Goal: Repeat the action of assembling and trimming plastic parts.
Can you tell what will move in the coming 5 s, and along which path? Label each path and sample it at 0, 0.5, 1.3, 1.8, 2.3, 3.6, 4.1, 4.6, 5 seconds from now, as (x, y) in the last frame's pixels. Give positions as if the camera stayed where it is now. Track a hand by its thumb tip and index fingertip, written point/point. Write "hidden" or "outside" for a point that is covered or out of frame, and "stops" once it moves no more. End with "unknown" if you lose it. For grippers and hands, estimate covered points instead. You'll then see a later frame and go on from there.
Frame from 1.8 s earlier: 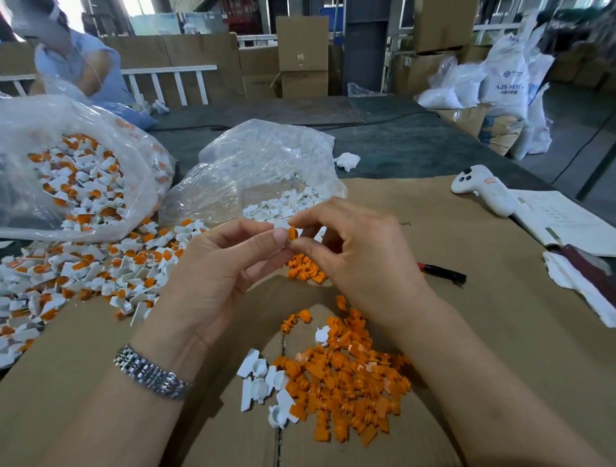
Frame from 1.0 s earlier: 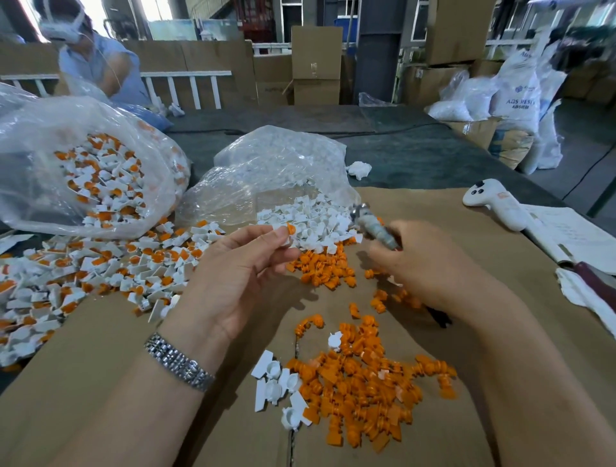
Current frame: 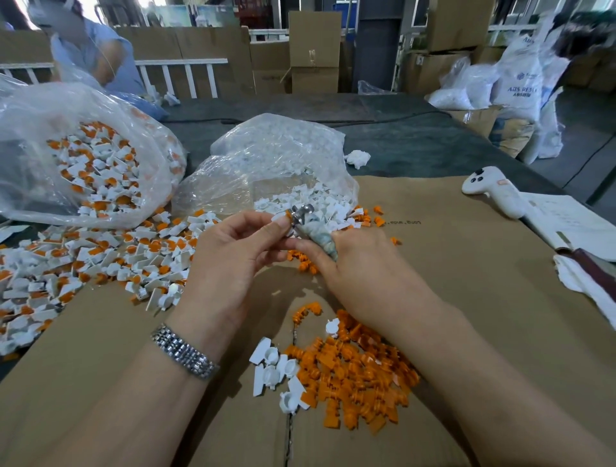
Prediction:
pliers with taped red and black handles: (324, 241) (373, 230) (476, 275) stops
white plastic part: (332, 326) (332, 326) (332, 326) (343, 324) (313, 237) (307, 225) (305, 222) (300, 229) (301, 228)
orange plastic part: hidden hidden hidden hidden (328, 233) (316, 224) (316, 222) (308, 229) (307, 227)
left hand: (288, 222)/(286, 223) (229, 232)/(228, 233) (335, 328)/(343, 315) (349, 329)/(343, 317) (315, 250)/(308, 240) (307, 239)/(304, 226) (304, 236)/(311, 217) (299, 228)/(306, 225) (298, 227)/(299, 227)
right hand: (291, 236)/(329, 269) (347, 229)/(378, 246) (334, 297)/(347, 286) (348, 247)/(345, 247) (338, 231)/(332, 223) (321, 235)/(315, 219) (315, 232)/(317, 213) (301, 247)/(305, 222) (305, 235)/(311, 220)

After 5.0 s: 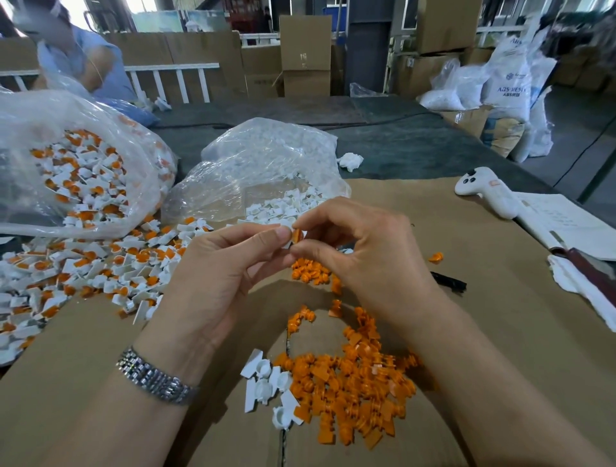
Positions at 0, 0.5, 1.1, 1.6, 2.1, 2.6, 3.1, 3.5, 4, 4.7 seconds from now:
pliers with taped red and black handles: (439, 279) (439, 279) (370, 232) (331, 244) (320, 249) (323, 247) (315, 250) (362, 242) (387, 255) (425, 277)
white plastic part: (291, 236) (283, 239) (270, 220) (282, 218) (278, 226) (274, 224) (272, 227) (284, 229) (284, 229) hidden
orange plastic part: (296, 235) (287, 238) (272, 218) (284, 216) (279, 223) (277, 218) (275, 220) (287, 226) (287, 226) hidden
left hand: (287, 236)/(288, 235) (283, 239)/(282, 236) (274, 223)/(267, 217) (284, 221)/(275, 219) (282, 226)/(272, 226) (278, 224)/(277, 226) (273, 221)/(274, 225) (274, 227)/(276, 220) (286, 238)/(283, 235) (300, 245)/(301, 247)
right hand: (295, 243)/(300, 228) (334, 247)/(359, 231) (353, 239)/(353, 257) (311, 250)/(331, 276) (292, 249)/(323, 274) (295, 248)/(326, 282) (285, 248)/(323, 282) (339, 242)/(368, 248) (327, 231)/(347, 240) (309, 234)/(318, 265)

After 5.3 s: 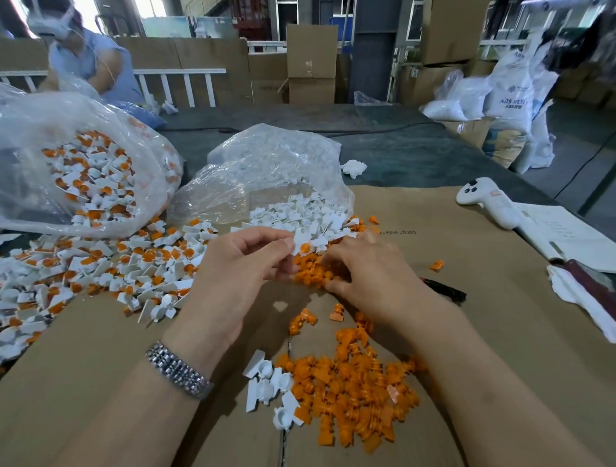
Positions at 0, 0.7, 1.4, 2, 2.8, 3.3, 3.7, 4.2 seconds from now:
white plastic part: hidden hidden (307, 256) (310, 254) (306, 243) (300, 232) (303, 236) (294, 230)
orange plastic part: hidden hidden (319, 256) (317, 253) (314, 248) (311, 240) (309, 233) (309, 226)
left hand: (287, 243)/(293, 238) (283, 259)/(290, 241) (304, 263)/(307, 252) (306, 262)/(307, 247) (305, 258)/(313, 246) (300, 245)/(302, 228) (304, 242)/(302, 225) (294, 240)/(299, 220)
right hand: (321, 276)/(317, 256) (317, 272)/(314, 264) (318, 247)/(333, 239) (319, 250)/(310, 244) (318, 244)/(314, 240) (316, 234)/(307, 231) (314, 230)/(310, 223) (314, 235)/(309, 214)

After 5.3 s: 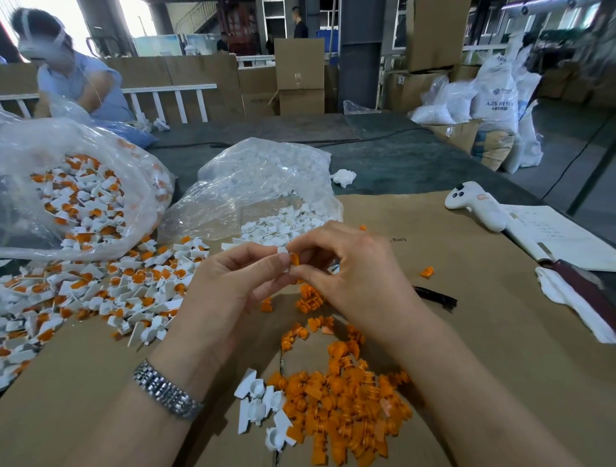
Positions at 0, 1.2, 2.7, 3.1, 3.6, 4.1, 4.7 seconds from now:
pliers with taped red and black handles: (423, 293) (423, 293) (324, 262) (314, 265) (304, 264) (356, 258) (342, 264)
white plastic part: (285, 255) (288, 263) (267, 237) (271, 241) (269, 243) hidden hidden
orange plastic part: (295, 258) (290, 268) (271, 230) (274, 237) (272, 235) hidden hidden
left hand: (290, 262)/(287, 258) (289, 269)/(281, 263) (262, 233)/(262, 228) (269, 239)/(267, 238) (259, 235)/(267, 240) (184, 245)/(188, 241) (270, 265)/(279, 258)
right hand: (290, 269)/(287, 243) (286, 274)/(290, 253) (305, 266)/(314, 296) (291, 272)/(312, 300) (285, 266)/(311, 298) (335, 261)/(363, 259) (328, 263)/(352, 254)

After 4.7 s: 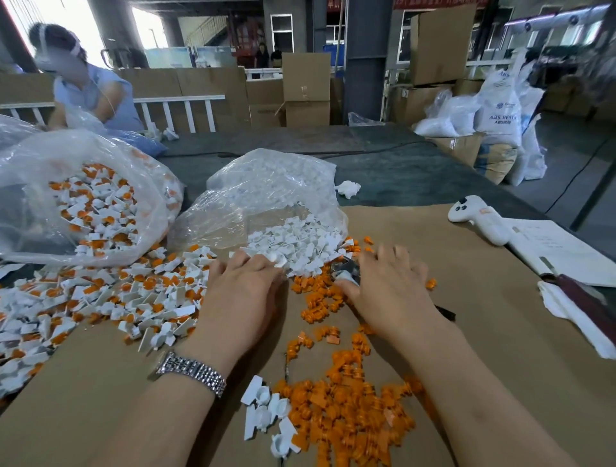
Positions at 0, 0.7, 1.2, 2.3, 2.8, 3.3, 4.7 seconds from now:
pliers with taped red and black handles: (348, 275) (431, 305) (431, 305) (431, 305) (431, 305) (431, 305) (334, 271)
white plastic part: hidden hidden (301, 272) (298, 269) (291, 264) (290, 262) (283, 250)
orange plastic part: hidden hidden hidden (306, 269) (302, 262) (300, 265) (286, 244)
left hand: (277, 275)/(286, 268) (282, 274)/(287, 269) (299, 278)/(300, 270) (303, 281)/(302, 259) (296, 275)/(298, 254) (296, 273)/(292, 264) (282, 247)/(279, 245)
right hand: (334, 274)/(357, 265) (306, 278)/(310, 275) (308, 265)/(302, 257) (307, 267)/(311, 258) (305, 271)/(298, 251) (302, 272)/(297, 255) (315, 275)/(330, 300)

